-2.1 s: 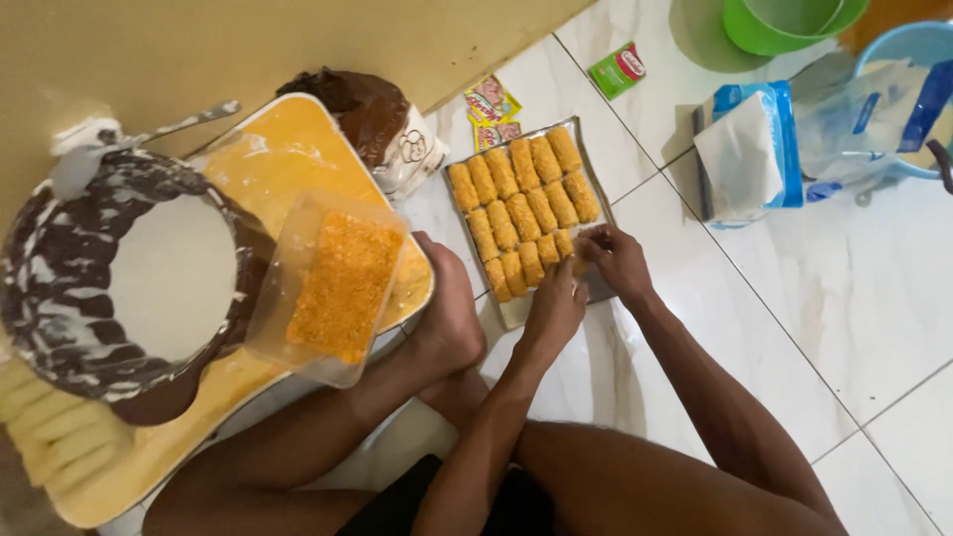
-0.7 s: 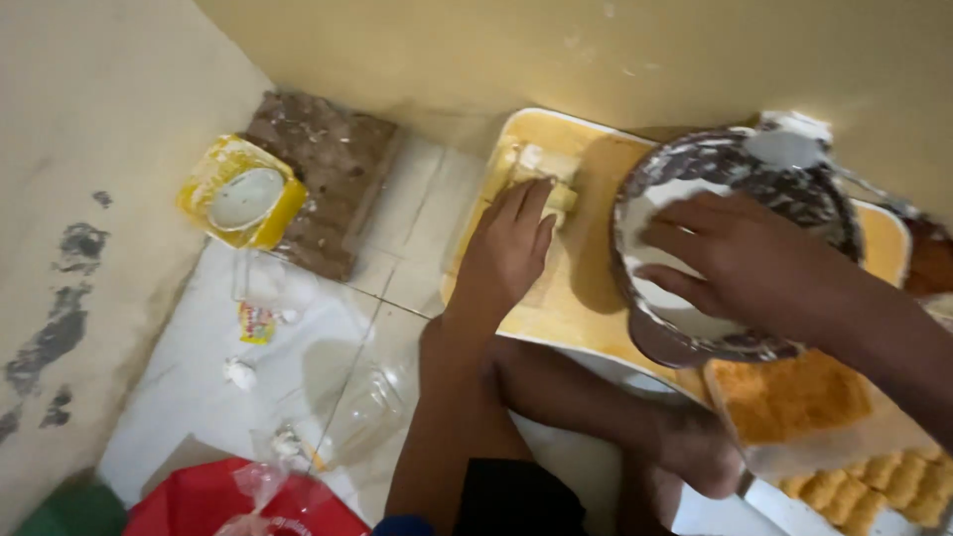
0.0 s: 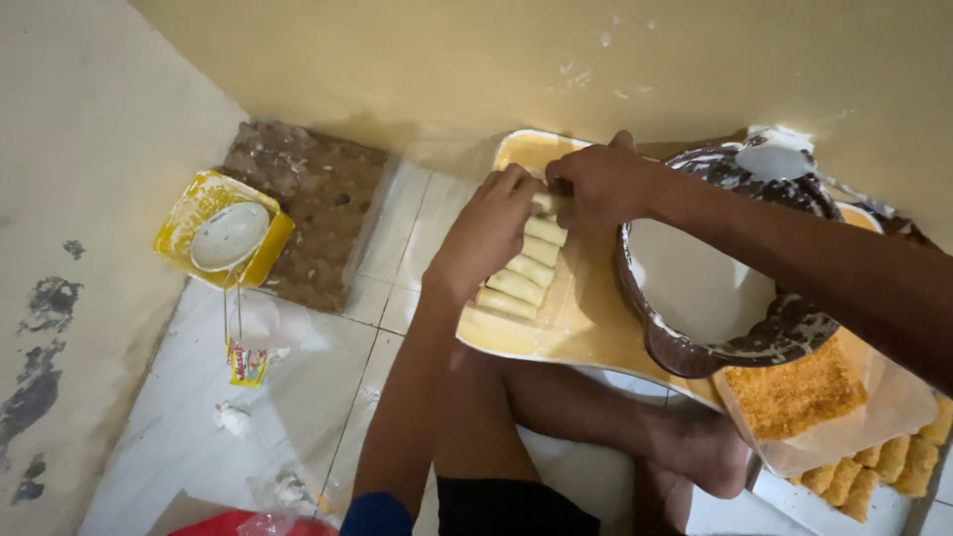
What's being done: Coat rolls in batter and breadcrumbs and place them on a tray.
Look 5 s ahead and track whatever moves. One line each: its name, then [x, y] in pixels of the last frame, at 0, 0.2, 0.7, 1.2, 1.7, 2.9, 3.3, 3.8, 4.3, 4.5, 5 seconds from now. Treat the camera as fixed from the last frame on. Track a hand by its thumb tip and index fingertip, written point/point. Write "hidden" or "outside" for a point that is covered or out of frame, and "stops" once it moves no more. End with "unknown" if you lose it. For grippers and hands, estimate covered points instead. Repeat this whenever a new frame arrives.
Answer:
pale filled pancake roll: [546, 203] [553, 181] [739, 250] [721, 265] [702, 281] hidden hidden hidden [684, 299] [684, 298] [694, 301]
metal spoon: [826, 183] [826, 183] [826, 183] [826, 183] [826, 183] [793, 240] [799, 266] [850, 260] [742, 299] [749, 303] [754, 334]
left hand: [530, 218]/[542, 196] [540, 189]/[547, 154] [725, 245]/[737, 215] [774, 320]/[784, 303] [754, 307]/[777, 283] [719, 286]/[726, 246] [727, 298]/[722, 239] [728, 302]/[723, 243] [729, 328]/[730, 229] [709, 344]/[740, 245] [718, 348]/[748, 242]
right hand: [561, 220]/[562, 194] [578, 203]/[574, 166] [732, 266]/[737, 236] [864, 206]/[873, 202] [860, 235]/[868, 178] [855, 256]/[864, 274] [839, 288]/[855, 306] [901, 279]/[893, 299] [768, 309]/[776, 319] [779, 311]/[794, 331] [789, 356]/[788, 364]

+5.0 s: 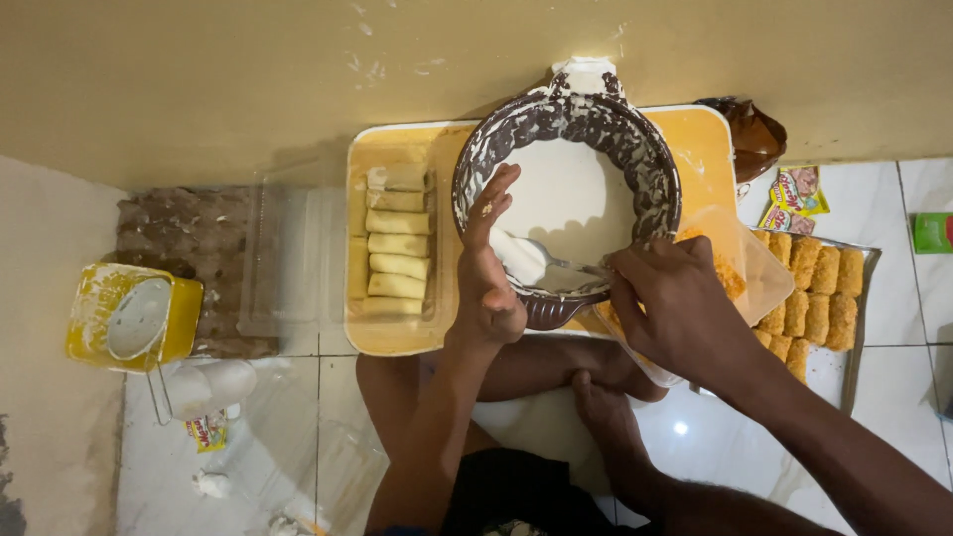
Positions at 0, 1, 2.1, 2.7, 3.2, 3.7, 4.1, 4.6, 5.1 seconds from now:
metal spoon: [582, 270] [557, 275] [567, 270] [574, 272] [569, 279] stops
left hand: [490, 311]/[511, 197] [476, 303]/[502, 189] [471, 304]/[511, 190] [473, 307]/[498, 188] [468, 308]/[502, 189] [468, 311]/[500, 193] [471, 312]/[478, 194] [476, 302]/[477, 195] [479, 302]/[494, 187]
right hand: [616, 280]/[619, 288] [592, 300]/[586, 297] [600, 288]/[590, 284] [607, 288]/[605, 284] [596, 306]/[599, 312] [592, 317]/[586, 295] [587, 318]/[578, 291] [589, 337]/[583, 290] [594, 298]/[585, 289]

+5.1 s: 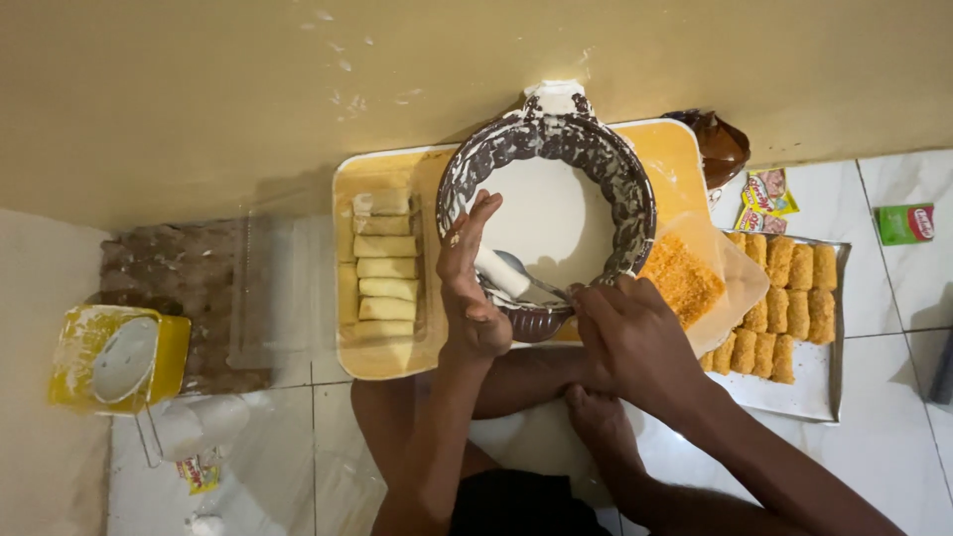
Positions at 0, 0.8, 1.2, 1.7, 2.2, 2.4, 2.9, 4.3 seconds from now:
left hand: [474, 322]/[481, 210] [491, 322]/[505, 209] [497, 321]/[514, 211] [480, 333]/[510, 210] [465, 343]/[500, 218] [462, 346]/[496, 219] [469, 343]/[499, 217] [475, 335]/[497, 214]
right hand: [585, 311]/[576, 302] [584, 316]/[594, 324] [596, 322]/[598, 319] [578, 334]/[569, 331] [588, 321]/[582, 319] [586, 319]/[582, 316] [585, 316]/[583, 304] [584, 322]/[582, 322]

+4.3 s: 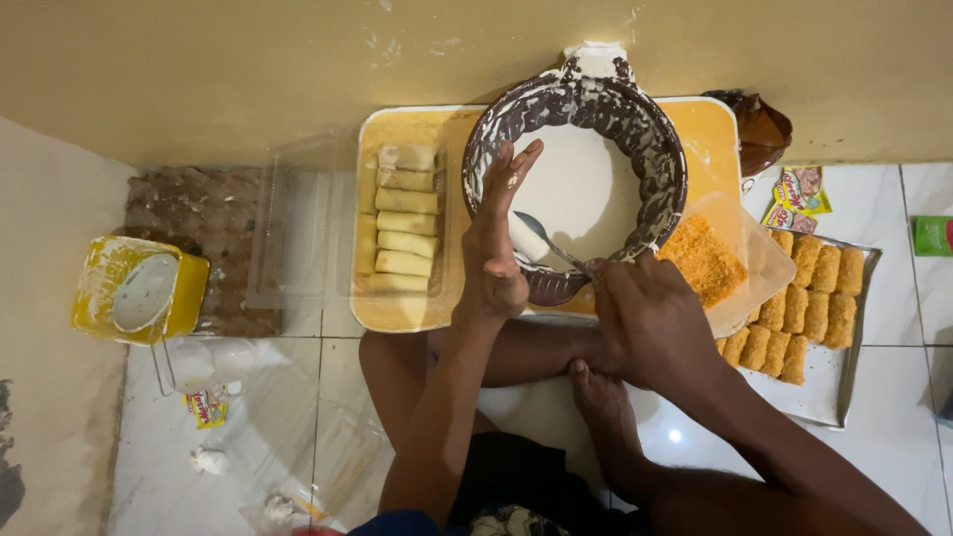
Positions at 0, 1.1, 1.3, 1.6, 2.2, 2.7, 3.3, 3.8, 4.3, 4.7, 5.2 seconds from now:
pale filled pancake roll: [527, 237] [705, 257] [679, 269] [679, 269] [679, 269] [679, 269] [679, 269] [679, 269] [679, 269] [679, 269] [687, 256]
metal spoon: [575, 262] [774, 291] [799, 272] [773, 181] [610, 90] [642, 85] [642, 85] [647, 78] stops
left hand: [493, 275]/[526, 159] [650, 248]/[623, 168] [640, 252]/[609, 169] [618, 228]/[596, 176] [602, 220]/[581, 178] [601, 221]/[581, 180] [601, 221]/[584, 181] [712, 327]/[694, 297] [667, 314]/[670, 294] [656, 312]/[657, 303] [684, 293]/[688, 284]
right hand: [600, 283]/[598, 284] [803, 320]/[796, 319] [837, 309]/[832, 317] [826, 219]/[824, 203] [659, 72]/[658, 70] [683, 93]/[686, 66] [697, 95]/[702, 55] [725, 299]/[714, 242] [706, 303]/[704, 251] [695, 292]/[702, 276] [714, 274]/[709, 270]

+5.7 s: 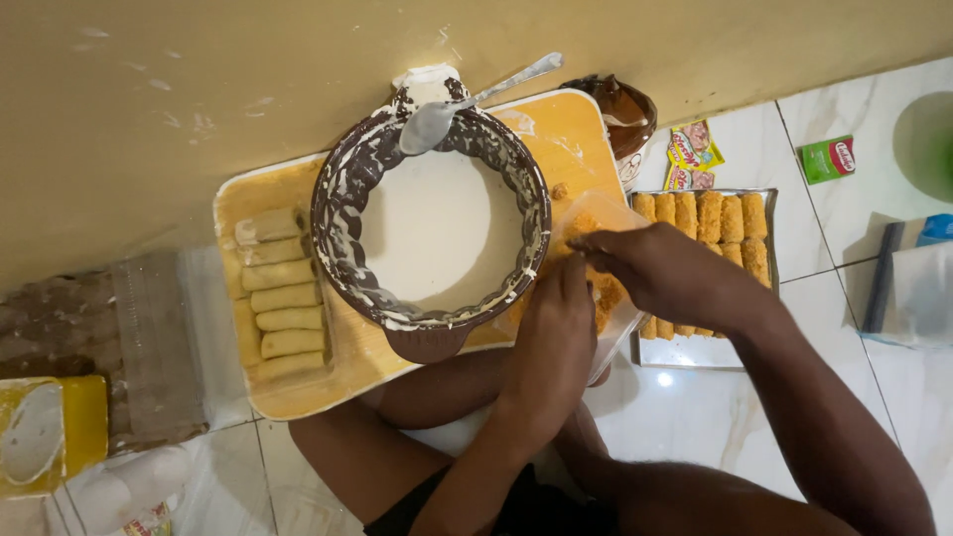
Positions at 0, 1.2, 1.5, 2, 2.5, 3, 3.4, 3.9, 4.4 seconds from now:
pale filled pancake roll: hidden [577, 266] [577, 267] [576, 273] [573, 294] [580, 296] [600, 298] [596, 294] hidden
left hand: [583, 288]/[578, 251] [612, 307]/[597, 311] [578, 333]/[585, 298] [557, 326]/[565, 333] [537, 331]/[546, 306] [559, 317]/[565, 297] [573, 301]/[586, 289] [613, 308]/[602, 262] [582, 329]/[614, 289]
right hand: [599, 259]/[583, 256] [615, 290]/[618, 299] [624, 268]/[607, 249] [583, 292]/[597, 261] [576, 317]/[567, 280] [602, 289]/[587, 261] [642, 259]/[622, 240] [640, 250]/[635, 239] [633, 261]/[631, 241]

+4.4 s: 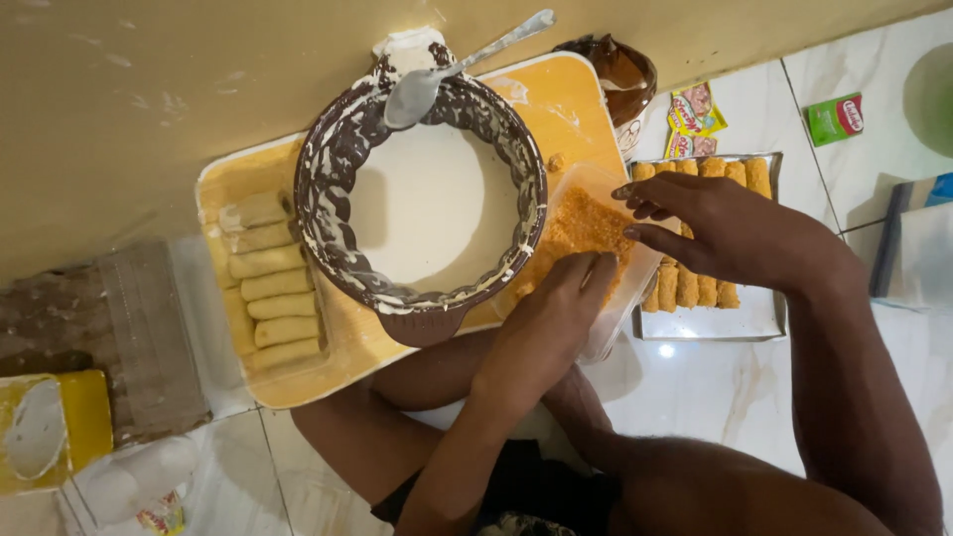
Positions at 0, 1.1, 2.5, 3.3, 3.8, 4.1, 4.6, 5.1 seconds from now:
left hand: [581, 308]/[613, 266] [548, 283]/[555, 237] [571, 324]/[588, 301] [567, 319]/[558, 314] [566, 289]/[555, 263] [577, 291]/[561, 248] [557, 298]/[554, 259] [563, 292]/[547, 243]
right hand: [632, 236]/[629, 215] [579, 306]/[606, 242] [598, 278]/[609, 254] [607, 275]/[603, 268] [589, 284]/[568, 239] [600, 276]/[573, 238] [592, 293]/[588, 247] [609, 262]/[590, 229]

